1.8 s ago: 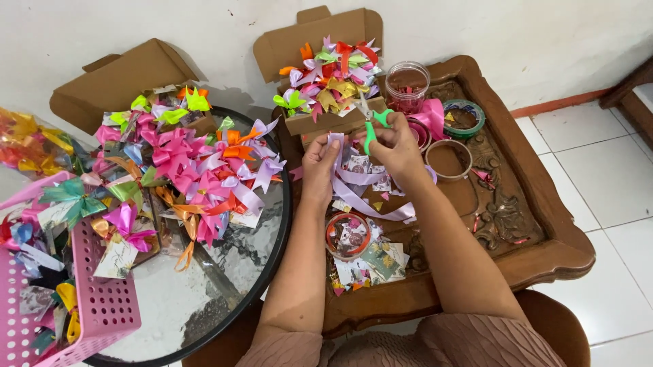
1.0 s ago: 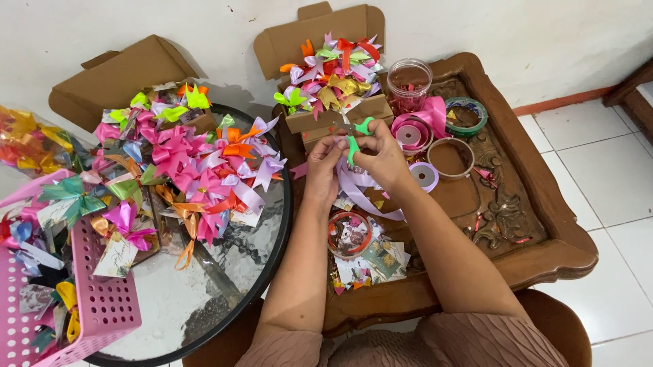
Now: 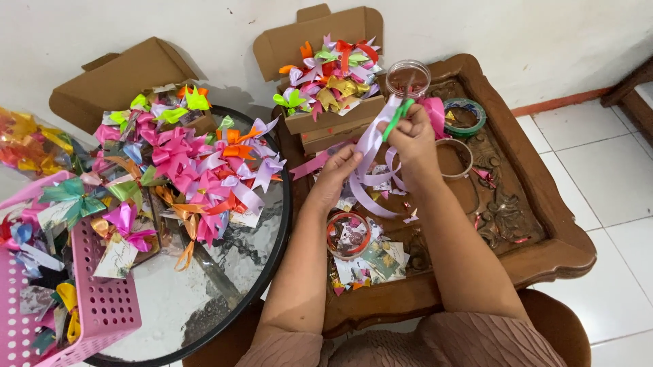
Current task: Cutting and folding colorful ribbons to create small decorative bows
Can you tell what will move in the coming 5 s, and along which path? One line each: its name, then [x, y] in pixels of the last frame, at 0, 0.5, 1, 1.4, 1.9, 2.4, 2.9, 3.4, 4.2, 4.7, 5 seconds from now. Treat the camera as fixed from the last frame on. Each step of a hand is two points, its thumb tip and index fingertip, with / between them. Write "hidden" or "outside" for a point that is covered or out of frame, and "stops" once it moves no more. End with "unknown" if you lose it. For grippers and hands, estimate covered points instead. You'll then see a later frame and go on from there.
green-handled scissors: [403, 106] [484, 91] [394, 118] [342, 147] [341, 146] [361, 133] [363, 132] [390, 114] [357, 179] [355, 171] [354, 167]
lavender satin ribbon: [372, 138] [406, 140] [339, 160] [326, 150] [324, 148] [335, 147] [337, 149] [346, 149] [333, 146] stops
left hand: [359, 155]/[365, 151] [377, 172]/[376, 177] [322, 138]/[324, 136] [315, 138]/[317, 134] [313, 136]/[315, 133] [354, 147]/[350, 142] [349, 146]/[347, 142] [338, 141]/[333, 140] [323, 137]/[322, 142] [328, 137]/[325, 142] [330, 139]/[329, 142]
right hand: [377, 125]/[399, 110] [451, 92]/[469, 93] [373, 134]/[390, 114] [350, 171]/[353, 145] [350, 166]/[352, 143] [367, 160]/[366, 135] [365, 156]/[371, 129] [374, 132]/[390, 120] [365, 193]/[372, 206] [357, 185]/[360, 195] [354, 180]/[357, 192]

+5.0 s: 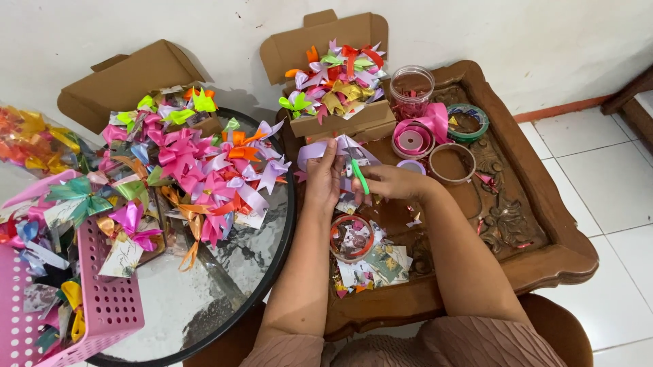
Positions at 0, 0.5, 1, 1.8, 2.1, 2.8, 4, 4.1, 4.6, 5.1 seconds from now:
left hand: [333, 141]/[331, 145] [327, 147]/[327, 146] [334, 143]/[332, 142] [343, 148]/[333, 143] [343, 152]/[334, 147] [338, 152]/[348, 148] [342, 144]/[343, 153] stops

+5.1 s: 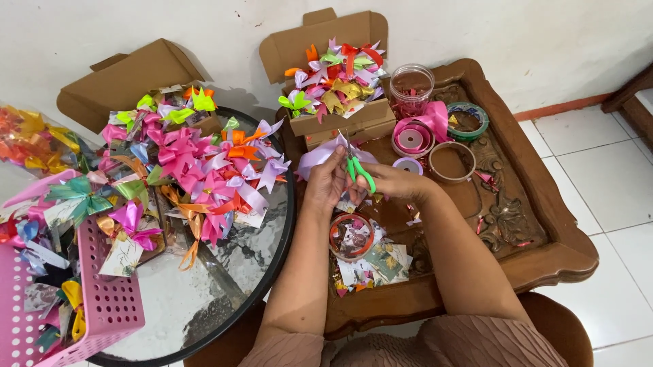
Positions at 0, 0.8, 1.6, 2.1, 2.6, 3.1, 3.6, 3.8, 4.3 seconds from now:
green-handled scissors: [353, 162] [353, 166] [353, 166] [354, 170] [364, 166] [379, 135] [397, 124] [406, 118] [382, 128]
lavender satin ribbon: [326, 152] [326, 152] [325, 144] [328, 142] [332, 142] [338, 143] [350, 140] [360, 138] [365, 155]
left hand: [341, 148]/[345, 155] [340, 152]/[340, 153] [332, 147]/[340, 148] [333, 140]/[339, 137] [324, 140]/[328, 139] [349, 144]/[341, 149] [366, 157]/[372, 170] [388, 177]/[382, 185] [363, 161]/[368, 132]
right hand: [357, 182]/[351, 189] [356, 184]/[367, 194] [355, 182]/[364, 194] [353, 185]/[359, 195] [366, 185]/[367, 191] [362, 159]/[375, 130] [380, 144]/[400, 120] [386, 137]/[409, 117] [373, 150]/[390, 125]

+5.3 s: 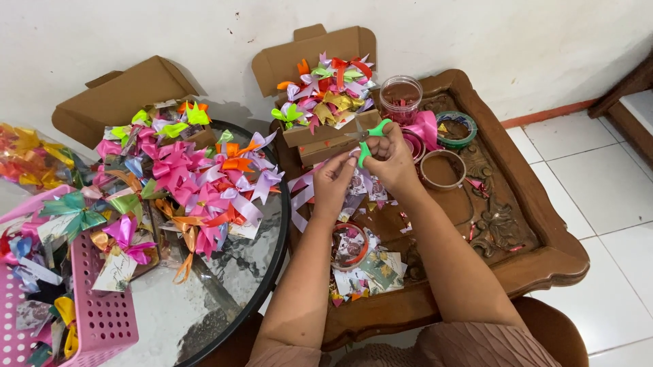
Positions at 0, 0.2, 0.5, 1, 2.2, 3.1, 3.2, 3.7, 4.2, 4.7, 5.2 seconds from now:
green-handled scissors: [365, 136] [364, 136] [369, 134] [388, 124] [372, 134] [381, 148] [377, 166] [366, 182] stops
lavender satin ribbon: [356, 163] [355, 163] [358, 164] [366, 165] [355, 165] [350, 178] [347, 177] [342, 177] [341, 177] [345, 182] [347, 183]
left hand: [352, 164]/[356, 156] [348, 162]/[355, 156] [349, 162]/[357, 157] [373, 176]/[374, 161] [350, 159]/[357, 157] [339, 156]/[346, 157] [336, 155]/[342, 159] [330, 155]/[335, 159] [327, 154]/[332, 157] [335, 157]/[337, 160] [340, 158]/[344, 165]
right hand: [364, 155]/[380, 133] [365, 157]/[380, 133] [364, 159]/[382, 130] [373, 146]/[398, 123] [362, 155]/[384, 130] [367, 162]/[370, 162] [374, 183]/[374, 188] [370, 196]/[377, 211] [368, 197]/[379, 210] [368, 196]/[376, 210] [371, 193]/[376, 205]

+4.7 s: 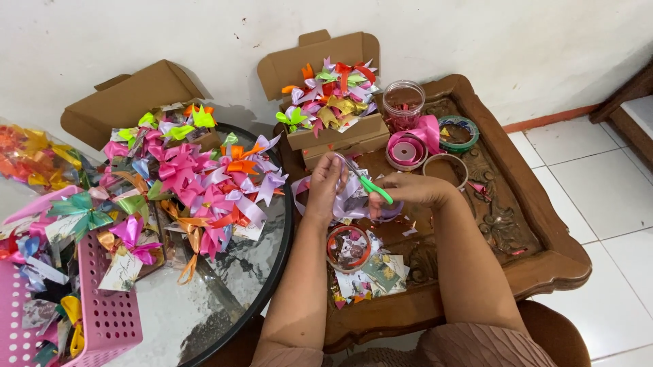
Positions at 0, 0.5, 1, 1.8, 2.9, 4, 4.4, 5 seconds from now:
left hand: [337, 159]/[340, 162] [343, 160]/[346, 167] [344, 161]/[347, 170] [342, 163]/[348, 174] [341, 163]/[343, 176] [337, 159]/[341, 168] [342, 162]/[343, 173] [341, 163]/[345, 175]

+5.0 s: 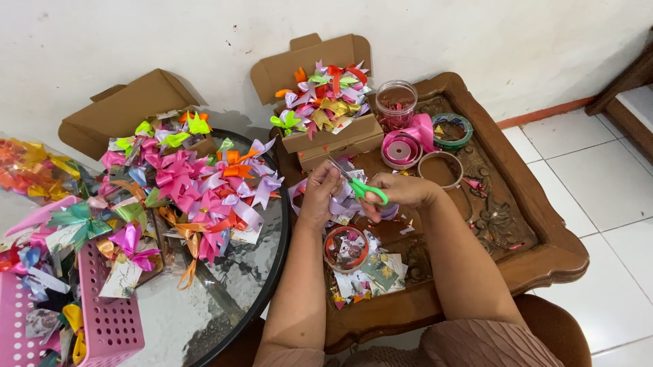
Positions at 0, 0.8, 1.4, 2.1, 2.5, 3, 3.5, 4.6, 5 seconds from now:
green-handled scissors: [356, 185] [355, 181] [358, 179] [368, 143] [356, 146] [414, 113] [450, 107] [379, 133] [361, 139]
lavender satin ribbon: [342, 192] [344, 192] [346, 192] [345, 173] [349, 177] [372, 160] [389, 159] [352, 169] [342, 169]
left hand: [335, 167]/[338, 178] [337, 169]/[341, 179] [346, 171]/[348, 184] [352, 168]/[346, 151] [360, 172]/[350, 154] [364, 177]/[360, 165] [358, 173]/[364, 168] [356, 165]/[366, 165] [341, 157]/[349, 147]
right hand: [365, 199]/[377, 214] [363, 192]/[376, 211] [366, 192]/[376, 210] [358, 166]/[371, 141] [360, 171]/[366, 143] [401, 133]/[417, 112] [427, 126]/[450, 107] [370, 156]/[379, 131] [360, 164]/[371, 139]

